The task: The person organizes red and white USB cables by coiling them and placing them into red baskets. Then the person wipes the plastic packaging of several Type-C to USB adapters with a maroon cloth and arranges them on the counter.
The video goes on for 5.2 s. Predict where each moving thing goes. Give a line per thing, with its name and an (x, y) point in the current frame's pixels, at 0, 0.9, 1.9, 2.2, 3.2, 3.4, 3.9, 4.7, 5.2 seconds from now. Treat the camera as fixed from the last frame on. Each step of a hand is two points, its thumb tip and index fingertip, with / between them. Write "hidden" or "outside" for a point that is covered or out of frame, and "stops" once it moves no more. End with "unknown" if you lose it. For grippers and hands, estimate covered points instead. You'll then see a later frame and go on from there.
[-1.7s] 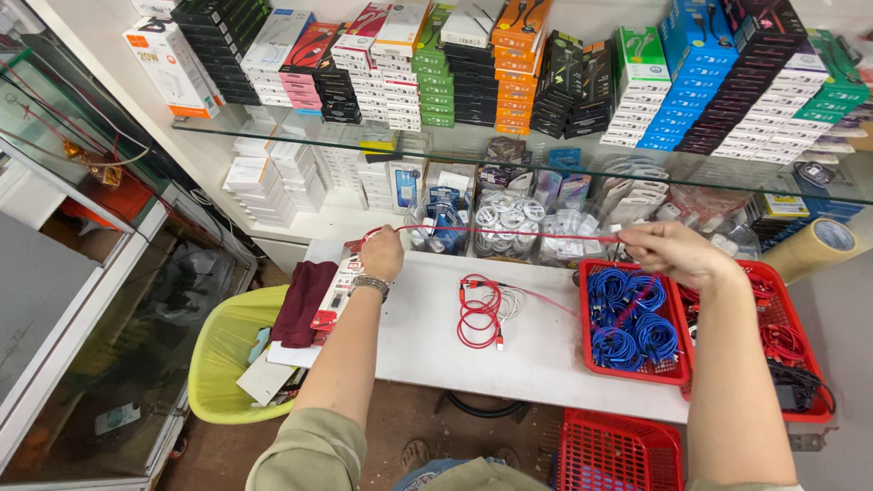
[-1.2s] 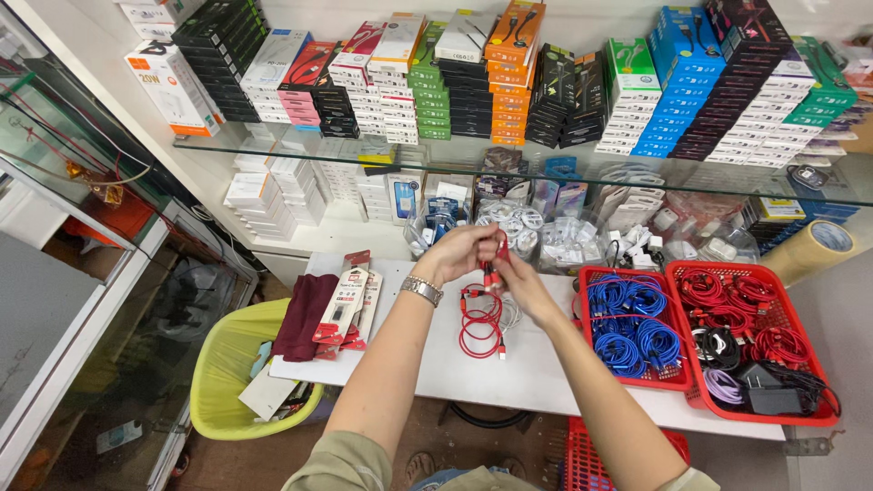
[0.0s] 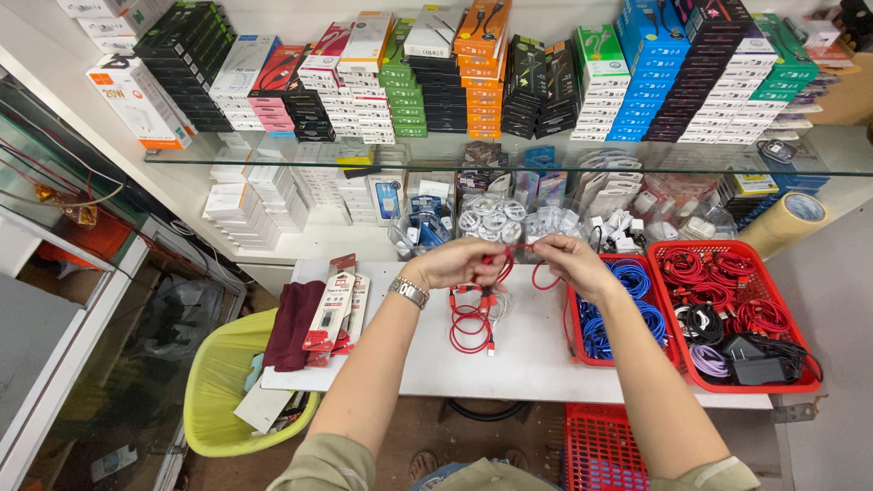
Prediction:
red USB cable: (510, 262) (522, 248) (547, 236) (535, 243) (570, 281) (576, 279) (621, 293) (708, 281) (711, 286)
left hand: (502, 245)/(488, 260) (511, 227)/(505, 245) (525, 210)/(532, 226) (542, 238)/(537, 246) (560, 279)/(567, 273) (564, 274)/(567, 276) (619, 282)/(617, 281) (709, 289)/(694, 264) (684, 297)/(687, 282)
right hand: (536, 246)/(529, 250) (556, 254)/(549, 256) (545, 275)/(543, 266) (547, 274)/(536, 271) (588, 267)/(573, 258) (597, 280)/(584, 271) (623, 291)/(620, 291) (712, 294)/(722, 288) (714, 286)/(738, 275)

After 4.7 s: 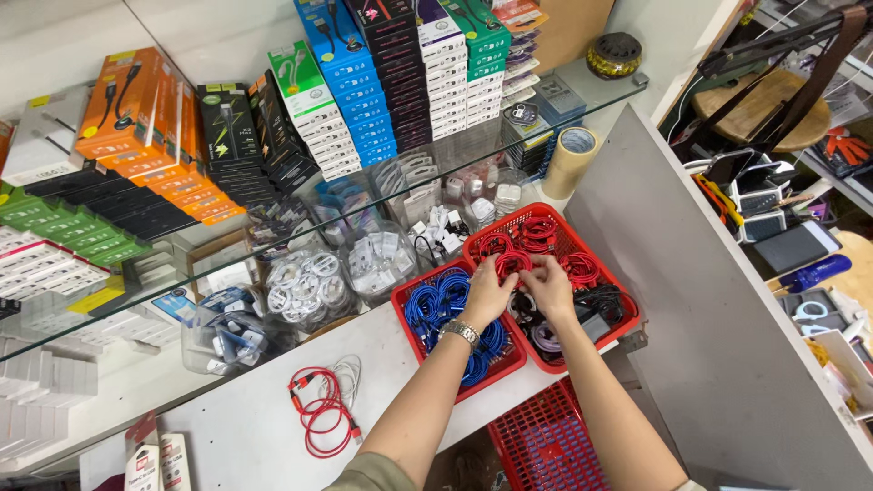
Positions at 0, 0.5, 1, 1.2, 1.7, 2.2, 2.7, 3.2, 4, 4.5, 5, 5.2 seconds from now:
red USB cable: (322, 411) (322, 411) (322, 411) (311, 420) (292, 406) (287, 360) (256, 326) (269, 356) (276, 352) (256, 458) (287, 389) (265, 365)
left hand: (517, 272)/(498, 252) (503, 287)/(501, 269) (346, 328)/(350, 323) (302, 367)/(306, 361) (280, 392)/(284, 383) (289, 354)/(300, 344) (238, 308)/(255, 294) (280, 349)/(297, 350) (289, 342)/(296, 365) (274, 316)/(293, 320) (288, 325)/(303, 336) (306, 304)/(311, 304)
right hand: (524, 273)/(531, 262) (520, 267)/(534, 248) (374, 329)/(373, 314) (346, 382)/(342, 371) (321, 389)/(324, 376) (334, 303)/(330, 298) (374, 351)/(371, 327) (338, 312)/(333, 287) (366, 299)/(365, 304) (293, 410)/(282, 414) (341, 332)/(340, 344) (318, 380)/(313, 393)

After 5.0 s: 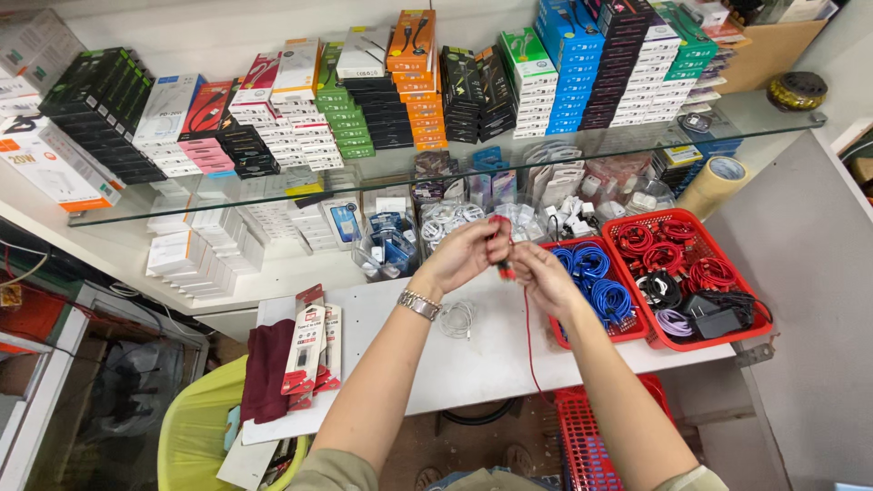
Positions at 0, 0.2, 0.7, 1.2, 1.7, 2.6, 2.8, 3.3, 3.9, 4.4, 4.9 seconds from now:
red USB cable: (506, 256) (492, 235) (514, 234) (520, 247) (466, 253) (486, 272) (486, 242) (480, 255) (506, 256) (524, 255) (570, 251)
left hand: (494, 222)/(504, 233) (505, 213)/(502, 218) (520, 207)/(529, 214) (510, 231)/(520, 239) (484, 276)/(466, 268) (493, 250)/(490, 279) (479, 217)/(486, 234) (486, 234)/(484, 251) (511, 236)/(508, 247) (513, 257)/(511, 243) (553, 260)/(559, 254)
right hand: (515, 249)/(510, 259) (491, 280)/(481, 290) (515, 265)/(505, 271) (524, 264)/(515, 271) (533, 294)/(537, 309) (544, 243)/(538, 241) (514, 268)/(507, 266) (493, 260)/(489, 258) (519, 242)/(527, 241) (532, 260)/(538, 250) (568, 259)/(577, 246)

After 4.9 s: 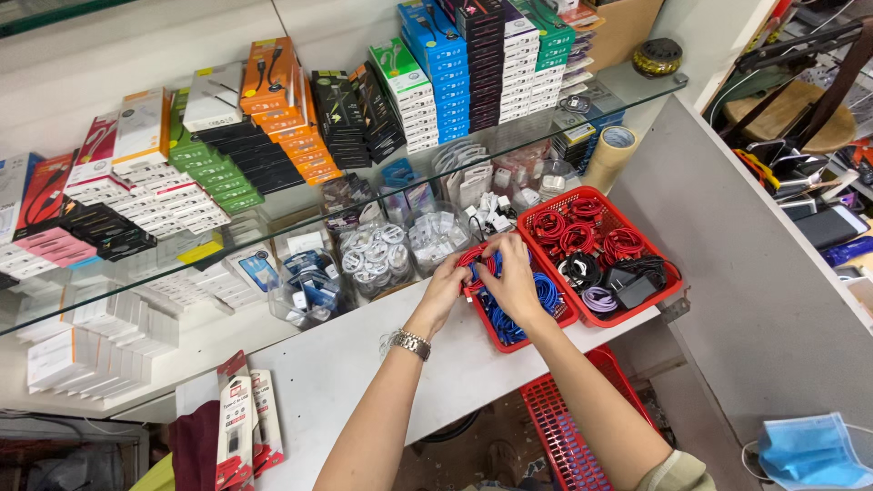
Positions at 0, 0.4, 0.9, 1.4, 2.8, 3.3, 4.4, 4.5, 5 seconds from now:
red USB cable: (473, 263) (520, 250) (590, 208) (587, 207) (579, 209) stops
white USB cable: (389, 344) (389, 344) (389, 344) (389, 344) (375, 319) (383, 277) (398, 265) (410, 269) (402, 273)
left hand: (469, 267)/(475, 259) (524, 246)/(516, 241) (574, 223)/(575, 204) (567, 224)/(570, 211) (369, 328)/(360, 318) (377, 279)/(381, 275) (383, 258)/(387, 256) (367, 260)/(370, 264) (380, 264)/(384, 255)
right hand: (478, 268)/(483, 254) (538, 247)/(530, 235) (601, 201)/(599, 195) (597, 194)/(606, 187) (383, 308)/(387, 310) (405, 260)/(408, 261) (402, 230)/(396, 244) (419, 225)/(420, 238) (413, 246)/(411, 258)

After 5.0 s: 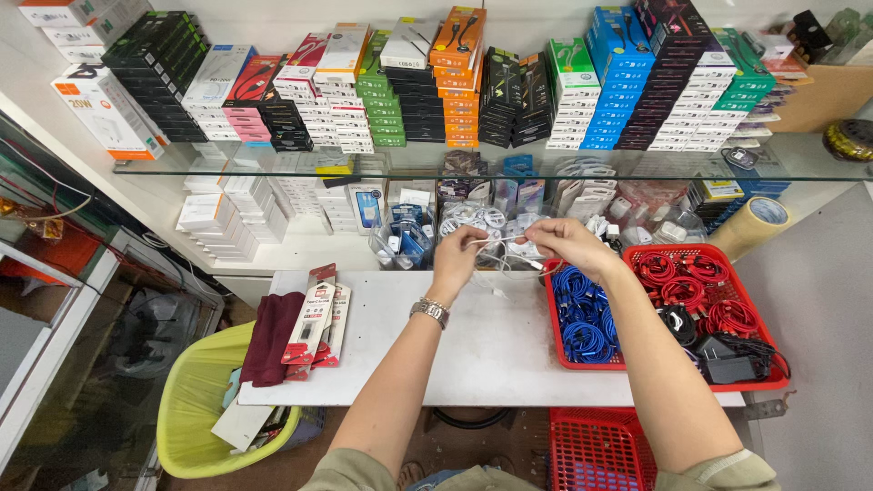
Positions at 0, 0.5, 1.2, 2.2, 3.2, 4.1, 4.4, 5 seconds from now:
white USB cable: (507, 254) (472, 275) (515, 237) (516, 238) (452, 286) (472, 255) (473, 231) (464, 236)
left hand: (486, 239)/(492, 233) (461, 249)/(459, 262) (407, 220)/(418, 241) (427, 251)/(430, 267) (444, 201)/(462, 196) (440, 194)/(448, 194) (465, 226)/(464, 222) (449, 198)/(463, 197)
right hand: (527, 234)/(518, 244) (559, 224)/(561, 236) (655, 204)/(644, 213) (531, 224)/(525, 230) (463, 317)/(450, 317) (517, 262)/(494, 282) (536, 238)/(523, 246) (465, 292)/(461, 299)

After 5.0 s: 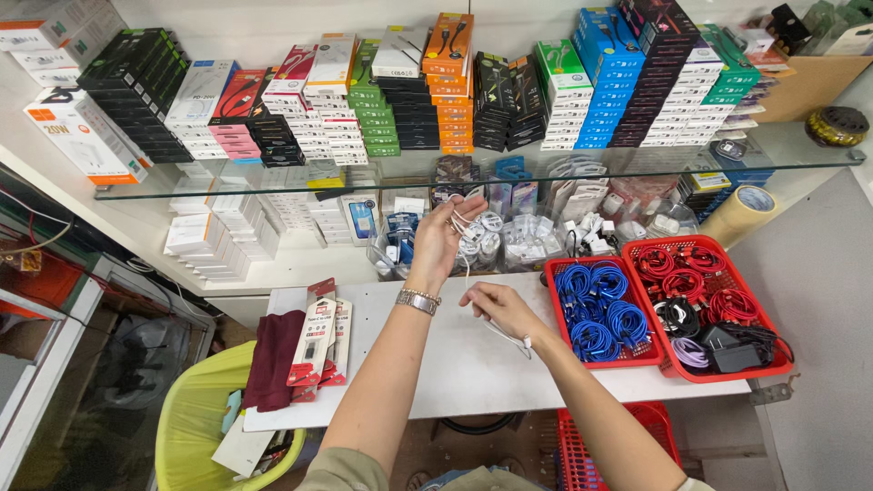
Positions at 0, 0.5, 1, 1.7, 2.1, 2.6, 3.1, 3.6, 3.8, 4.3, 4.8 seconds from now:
white USB cable: (465, 243) (511, 258) (513, 252) (468, 256) (445, 262) (474, 256) (453, 261) (471, 261) (469, 256) (485, 259) (502, 271)
left hand: (447, 205)/(461, 203) (489, 259)/(493, 272) (497, 254)/(509, 277) (454, 209)/(467, 211) (436, 262)/(436, 260) (466, 236)/(484, 248) (462, 253)/(460, 249) (472, 241)/(485, 248) (471, 239)/(479, 243) (486, 248)/(488, 253) (494, 252)/(495, 255)
right hand: (469, 298)/(465, 305) (533, 228)/(517, 242) (540, 211)/(517, 219) (460, 300)/(446, 291) (523, 278)/(517, 265) (499, 269)/(506, 258) (461, 301)/(454, 304) (482, 282)/(472, 284) (470, 291)/(472, 295) (493, 265)/(492, 261) (504, 266)/(509, 264)

